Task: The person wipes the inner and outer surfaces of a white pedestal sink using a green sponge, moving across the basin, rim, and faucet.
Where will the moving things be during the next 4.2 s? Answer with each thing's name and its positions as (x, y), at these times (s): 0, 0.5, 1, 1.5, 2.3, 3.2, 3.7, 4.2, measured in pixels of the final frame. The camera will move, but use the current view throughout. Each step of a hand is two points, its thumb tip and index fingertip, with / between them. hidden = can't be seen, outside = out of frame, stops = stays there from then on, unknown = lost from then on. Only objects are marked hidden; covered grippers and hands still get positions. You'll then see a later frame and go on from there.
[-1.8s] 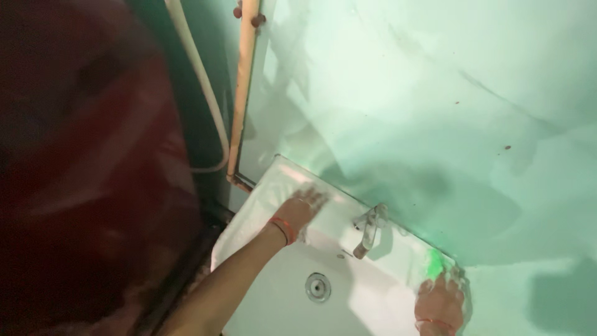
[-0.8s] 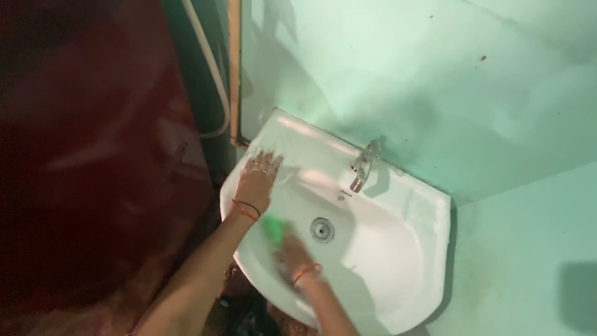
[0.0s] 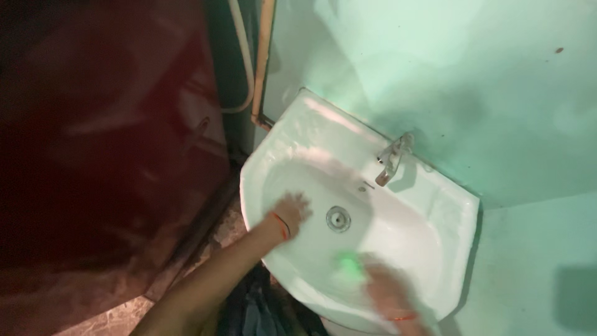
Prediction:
green sponge: (351, 266) (294, 250) (308, 257) (456, 267) (385, 230) (314, 175) (298, 186) (289, 227)
left hand: (298, 224)/(311, 210) (271, 208)/(275, 200) (285, 249)/(282, 228) (336, 311)/(334, 283) (277, 210)/(284, 183) (278, 208)/(284, 198) (276, 208)/(284, 198) (276, 209)/(282, 202)
right hand: (366, 283)/(362, 256) (307, 278)/(307, 249) (308, 282)/(315, 261) (444, 283)/(456, 264) (384, 241)/(393, 235) (329, 189)/(326, 183) (305, 208)/(304, 197) (299, 249)/(304, 239)

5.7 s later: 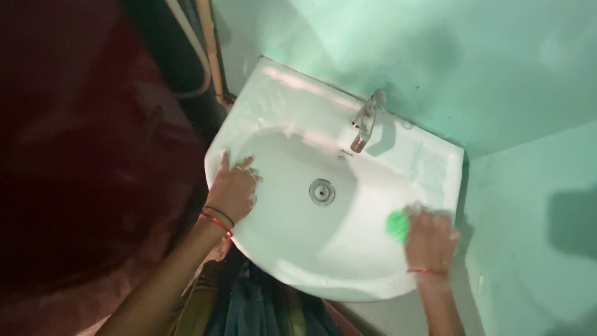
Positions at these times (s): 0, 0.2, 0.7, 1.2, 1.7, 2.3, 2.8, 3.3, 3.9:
green sponge: (398, 225) (352, 244) (333, 283) (219, 167) (289, 279) (369, 206) (301, 243) (400, 145) (391, 145)
left hand: (250, 193)/(256, 182) (248, 185)/(257, 161) (244, 169)/(240, 146) (170, 160)/(223, 152) (242, 163)/(224, 137) (252, 173)/(223, 124) (253, 165)/(219, 127) (255, 166)/(221, 123) (264, 160)/(229, 117)
right hand: (415, 226)/(415, 216) (369, 245)/(363, 234) (347, 279)/(338, 265) (220, 178)/(224, 152) (296, 291)/(293, 257) (381, 218)/(382, 196) (334, 246)/(331, 221) (395, 158)/(416, 141) (393, 154)/(404, 146)

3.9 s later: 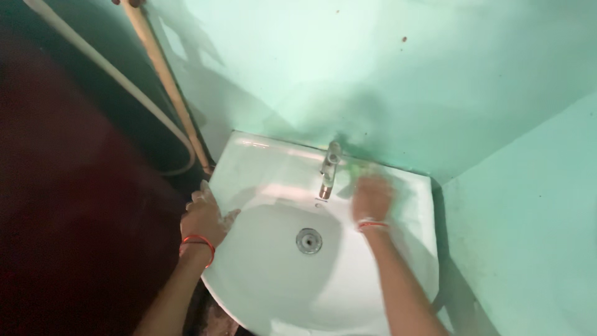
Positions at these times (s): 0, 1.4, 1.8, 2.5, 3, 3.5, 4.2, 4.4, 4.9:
green sponge: (359, 172) (336, 163) (344, 160) (327, 195) (270, 144) (298, 146) (241, 142) (248, 181) (318, 159)
left hand: (237, 212)/(200, 180) (303, 177)/(302, 155) (306, 173)/(309, 150) (303, 196)/(312, 175) (253, 166)/(272, 145) (269, 154)/(291, 136) (227, 157)/(228, 143) (222, 193)/(236, 179) (314, 196)/(309, 182)
right hand: (363, 180)/(372, 171) (344, 176)/(343, 163) (344, 168)/(354, 155) (331, 194)/(338, 195) (320, 188)/(332, 161) (327, 158)/(341, 161) (329, 160)/(346, 156) stops

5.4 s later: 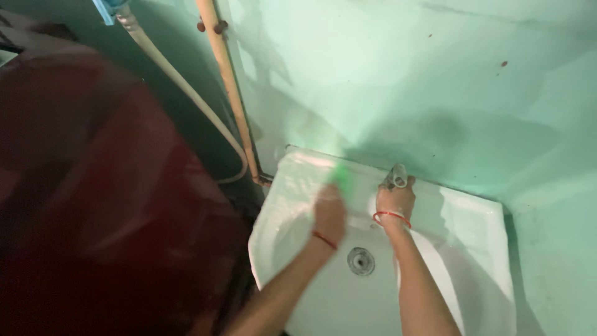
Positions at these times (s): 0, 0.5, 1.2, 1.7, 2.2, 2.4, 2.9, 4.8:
green sponge: (341, 180) (333, 211) (308, 225) (310, 205) (298, 249) (303, 201) (294, 253) (339, 227)
left hand: (337, 199)/(333, 187) (326, 223)/(322, 207) (312, 229)/(312, 226) (292, 214)/(304, 200) (276, 274)/(291, 252) (291, 213)/(294, 208) (279, 275)/(288, 250) (337, 240)/(335, 236)
right hand: (385, 185)/(403, 179) (386, 183)/(404, 177) (388, 184)/(405, 177) (385, 187)/(405, 181) (387, 186)/(408, 182) (389, 191)/(409, 187) (375, 279)/(373, 261) (444, 276)/(434, 271)

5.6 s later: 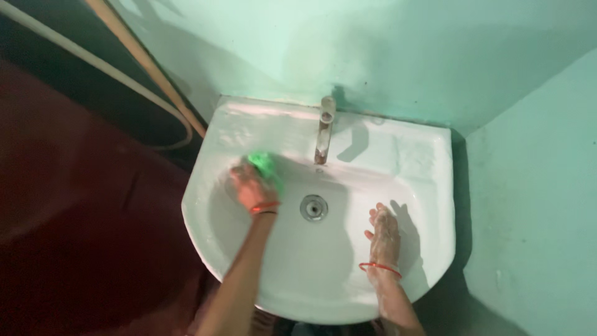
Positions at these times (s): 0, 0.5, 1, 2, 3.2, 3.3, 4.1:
green sponge: (264, 170) (313, 174) (355, 236) (264, 266) (402, 128) (406, 147) (364, 267)
left hand: (268, 180)/(246, 163) (300, 170)/(301, 161) (349, 231)/(346, 221) (264, 219)/(268, 199) (278, 230)/(282, 201) (278, 231)/(283, 202) (263, 229)/(273, 212)
right hand: (383, 210)/(381, 204) (382, 211)/(377, 204) (354, 230)/(360, 211) (283, 285)/(286, 265) (405, 151)/(420, 124) (409, 174)/(424, 145) (354, 287)/(363, 263)

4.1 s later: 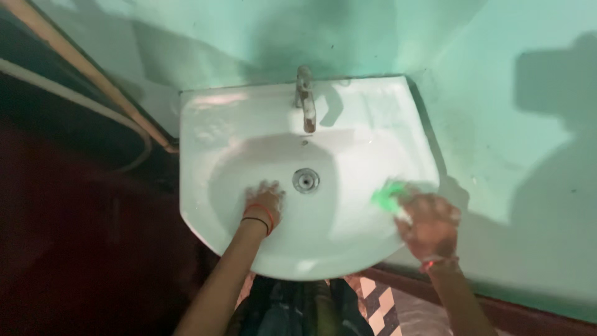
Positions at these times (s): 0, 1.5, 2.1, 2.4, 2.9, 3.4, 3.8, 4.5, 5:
green sponge: (391, 197) (368, 230) (282, 258) (416, 184) (418, 152) (355, 94) (399, 99) (400, 91) (283, 152)
left hand: (277, 206)/(281, 190) (365, 257)/(362, 250) (280, 256)/(275, 237) (253, 213)/(233, 185) (237, 195)/(206, 161) (271, 156)/(240, 105) (258, 125)/(219, 103) (270, 118)/(258, 91) (271, 162)/(274, 129)
right hand: (387, 216)/(389, 193) (375, 258)/(362, 222) (293, 269)/(280, 249) (423, 206)/(432, 184) (414, 171)/(429, 141) (355, 111)/(368, 96) (395, 120)/(410, 92) (398, 115)/(411, 99) (304, 178)/(298, 154)

